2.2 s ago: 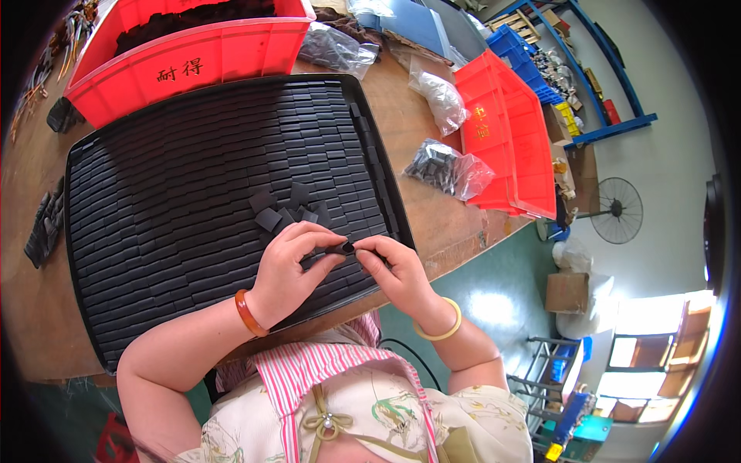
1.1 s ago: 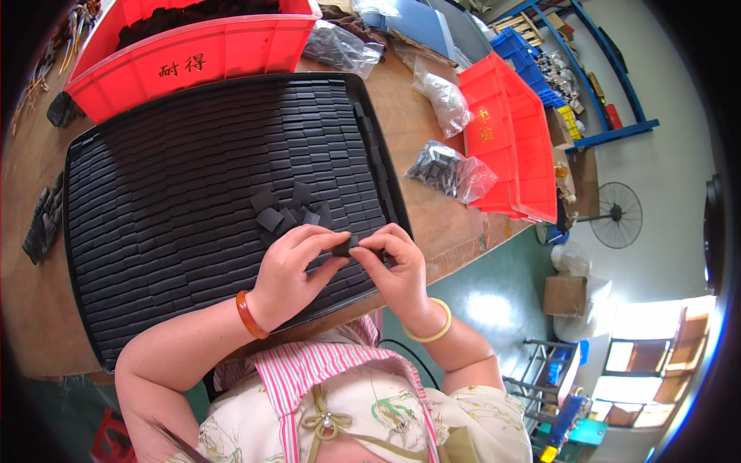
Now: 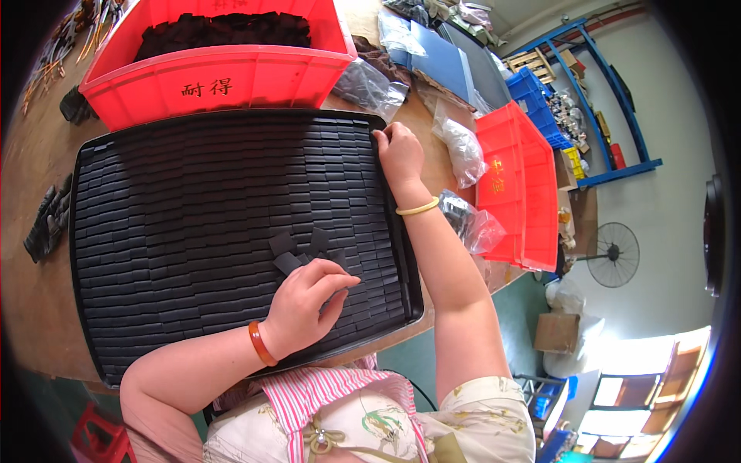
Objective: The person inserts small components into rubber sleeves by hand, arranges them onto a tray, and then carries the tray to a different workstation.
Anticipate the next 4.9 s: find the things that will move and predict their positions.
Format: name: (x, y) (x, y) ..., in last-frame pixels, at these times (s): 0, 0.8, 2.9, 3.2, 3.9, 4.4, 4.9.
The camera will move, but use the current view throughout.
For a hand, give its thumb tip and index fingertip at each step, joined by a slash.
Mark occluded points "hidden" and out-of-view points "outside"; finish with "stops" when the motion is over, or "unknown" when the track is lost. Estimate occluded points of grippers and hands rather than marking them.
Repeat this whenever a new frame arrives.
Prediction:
black rubber sleeve: hidden hidden (334, 265) (332, 261) (336, 266) (343, 278) (397, 135)
left hand: (341, 292)/(354, 282) (336, 285)/(351, 279) (330, 274)/(333, 256) (330, 274)/(331, 253) (334, 275)/(337, 254) (342, 289)/(342, 269) (328, 273)/(327, 239)
right hand: (378, 131)/(389, 134) (380, 137)/(383, 137) (353, 266)/(358, 251) (347, 260)/(356, 253) (349, 267)/(353, 263) (351, 279)/(354, 265) (382, 136)/(383, 129)

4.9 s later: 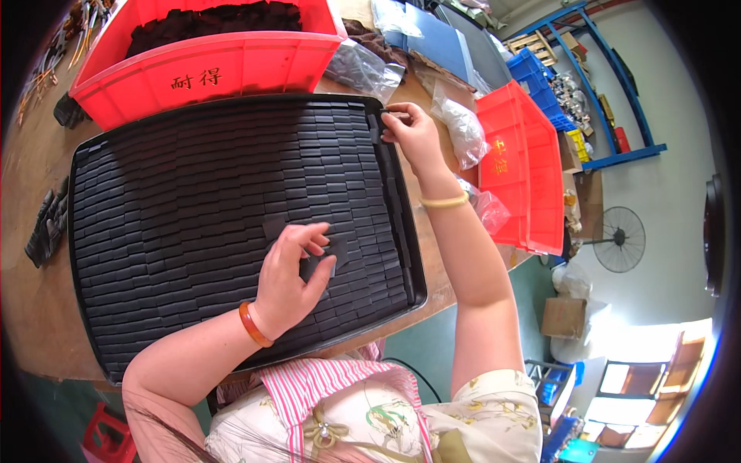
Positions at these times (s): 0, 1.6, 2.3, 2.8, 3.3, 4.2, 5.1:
black rubber sleeve: (394, 117) (380, 135) (379, 136) (379, 140) (378, 137) (376, 139) (388, 138)
right hand: (378, 118)/(379, 111) (376, 140)/(387, 131) (383, 143)/(380, 132) (386, 146)/(386, 138) (386, 142)/(385, 132) (382, 142)/(381, 138) (391, 133)/(392, 133)

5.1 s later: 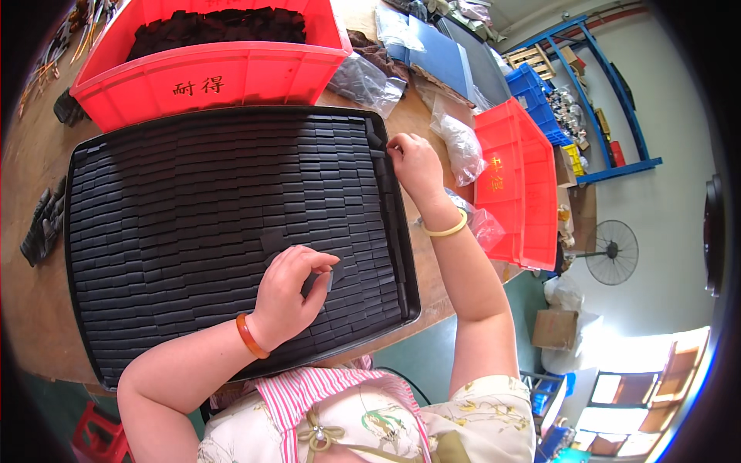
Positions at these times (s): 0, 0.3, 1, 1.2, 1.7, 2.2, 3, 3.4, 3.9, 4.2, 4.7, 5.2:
black rubber sleeve: (388, 154) (379, 142) (380, 137) (377, 135) (376, 142) (376, 151) hidden hidden hidden hidden hidden hidden
bunch of black rubber sleeves: hidden hidden hidden hidden hidden hidden hidden (312, 278) (271, 238) (267, 258) (214, 271) (190, 280)
black rubber sleeve: hidden hidden hidden hidden hidden hidden hidden (336, 265) (336, 265) (329, 256) (270, 280) (276, 285)
right hand: (391, 149)/(392, 149) (378, 141)/(382, 138) (382, 136)/(386, 132) (378, 132)/(380, 129) (378, 140)/(381, 136) (376, 156)/(378, 151) (418, 277)/(419, 273) (421, 283)/(421, 278) (367, 275)/(371, 266) (325, 255)/(340, 247) (269, 287)/(274, 265) (275, 291)/(284, 276)

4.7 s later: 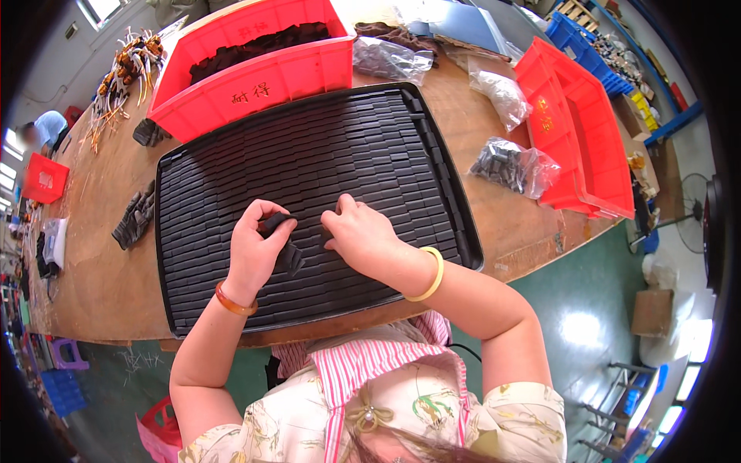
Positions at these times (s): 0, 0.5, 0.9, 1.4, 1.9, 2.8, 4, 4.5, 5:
bunch of black rubber sleeves: (274, 223) (254, 231) (235, 228) (231, 221) (211, 213) hidden hidden hidden hidden
black rubber sleeve: (329, 235) (334, 238) (370, 214) (332, 194) (335, 188) hidden hidden hidden hidden
left hand: (293, 222)/(285, 216) (273, 225)/(265, 221) (254, 220)/(243, 214) (248, 215)/(239, 210) (228, 207)/(217, 202) (130, 103)/(133, 102) (180, 185)/(163, 170) (346, 253)/(333, 188) (333, 245)/(320, 192)
right hand: (331, 244)/(334, 223) (336, 247)/(343, 231) (371, 227)/(383, 212) (342, 211)/(330, 171) (341, 200)/(338, 183) (469, 192)/(474, 173) (486, 219)/(493, 210) (479, 223)/(491, 208) (481, 234)/(494, 213)

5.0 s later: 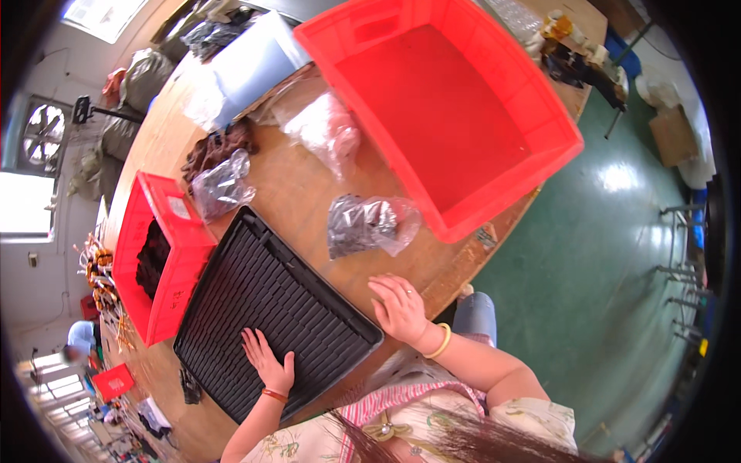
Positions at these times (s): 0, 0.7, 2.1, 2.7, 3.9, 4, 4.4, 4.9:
black tray of rubber sleeves: (269, 316) (269, 316) (269, 316) (269, 316) (269, 316) (269, 316) (292, 351) (270, 395)
left hand: (291, 352)/(258, 330) (344, 363)/(300, 348) (369, 355)/(325, 349) (293, 405)/(286, 405) (303, 430)/(306, 430) (295, 431)/(297, 432) (271, 413)/(287, 411) (286, 458)/(295, 451)
right hand: (376, 301)/(373, 282) (624, 301)/(623, 296) (606, 316)/(599, 315) (441, 327)/(440, 319) (413, 235)/(419, 231) (399, 232)/(407, 229) (356, 223)/(375, 218) (276, 259)/(291, 260)

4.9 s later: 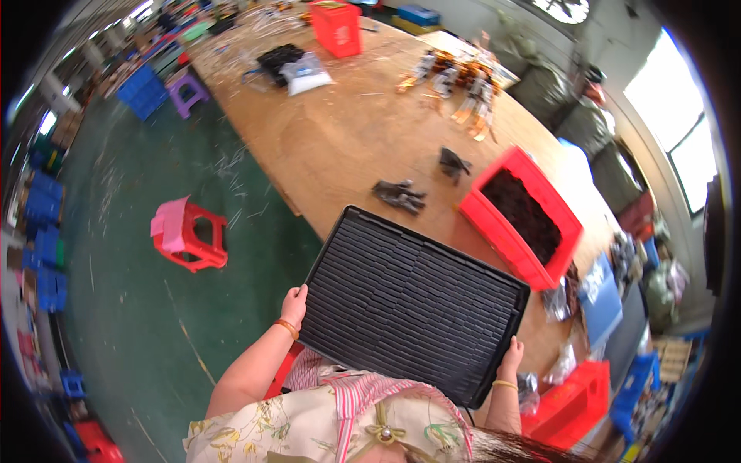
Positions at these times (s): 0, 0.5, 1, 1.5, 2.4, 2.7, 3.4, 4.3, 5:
black tray of rubber sleeves: (412, 307) (268, 215) (206, 148) (175, 126) (137, 109) (124, 110) (111, 108) (100, 105) (96, 103)
left hand: (304, 284)/(308, 291) (211, 255)/(218, 264) (167, 222)/(176, 225) (152, 205)/(158, 206) (121, 162)/(125, 167) (108, 155)/(111, 160) (101, 146)/(103, 150) (90, 138)/(91, 140) (87, 130)/(88, 132)
right hand: (515, 335)/(509, 340) (418, 202)/(408, 209) (292, 108)/(297, 120) (230, 84)/(234, 93) (174, 81)/(178, 84) (157, 85)/(162, 88) (137, 87)/(140, 89) (119, 89)/(121, 91) (114, 89)/(115, 91)

